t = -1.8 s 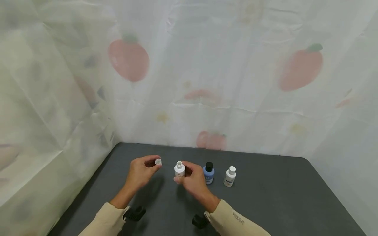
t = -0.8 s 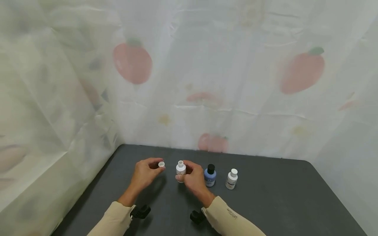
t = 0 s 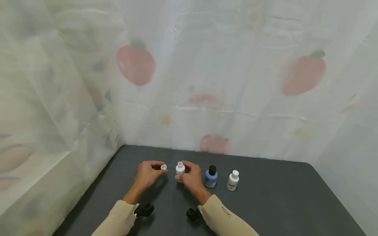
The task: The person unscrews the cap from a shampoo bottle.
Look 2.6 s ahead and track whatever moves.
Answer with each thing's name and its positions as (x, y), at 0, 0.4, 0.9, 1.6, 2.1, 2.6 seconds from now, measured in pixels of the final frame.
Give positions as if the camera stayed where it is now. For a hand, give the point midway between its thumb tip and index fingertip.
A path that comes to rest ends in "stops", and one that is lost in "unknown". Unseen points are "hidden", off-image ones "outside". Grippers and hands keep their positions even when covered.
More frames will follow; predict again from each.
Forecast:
left hand: (161, 168) (162, 171) (162, 172) (162, 174) stops

